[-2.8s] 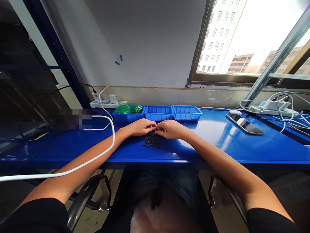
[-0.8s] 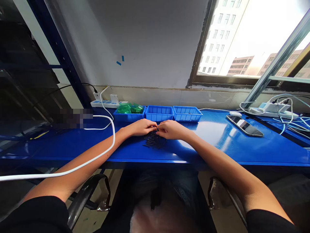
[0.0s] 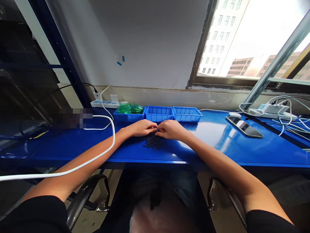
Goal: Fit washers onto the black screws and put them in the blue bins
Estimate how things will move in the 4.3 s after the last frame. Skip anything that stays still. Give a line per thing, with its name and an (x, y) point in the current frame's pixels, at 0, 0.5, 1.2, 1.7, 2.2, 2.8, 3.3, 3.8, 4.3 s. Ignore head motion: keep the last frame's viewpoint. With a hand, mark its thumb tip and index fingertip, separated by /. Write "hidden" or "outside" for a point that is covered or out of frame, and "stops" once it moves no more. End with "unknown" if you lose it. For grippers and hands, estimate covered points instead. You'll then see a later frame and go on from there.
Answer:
right hand: (156, 134)/(161, 135) (156, 134)/(160, 136) (156, 135)/(163, 135) (156, 133)/(160, 133) (156, 134)/(159, 135) (156, 130)/(157, 133) (154, 131)/(160, 134) (155, 130)/(160, 131) (160, 128)/(156, 127)

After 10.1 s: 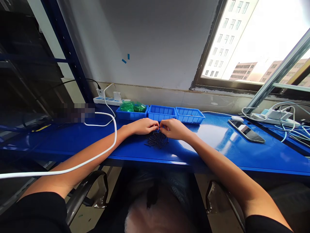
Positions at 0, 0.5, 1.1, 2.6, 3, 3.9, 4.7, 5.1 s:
black screw with washer: (159, 125) (160, 125) (160, 125) (161, 124) (165, 121) (185, 108) (187, 110) (177, 114)
right hand: (160, 129)/(160, 130) (162, 129)/(162, 131) (164, 127)/(161, 129) (164, 127)/(163, 129) (168, 121)/(167, 123) (188, 109)/(186, 110) (190, 111)/(188, 111) (181, 113)/(178, 113)

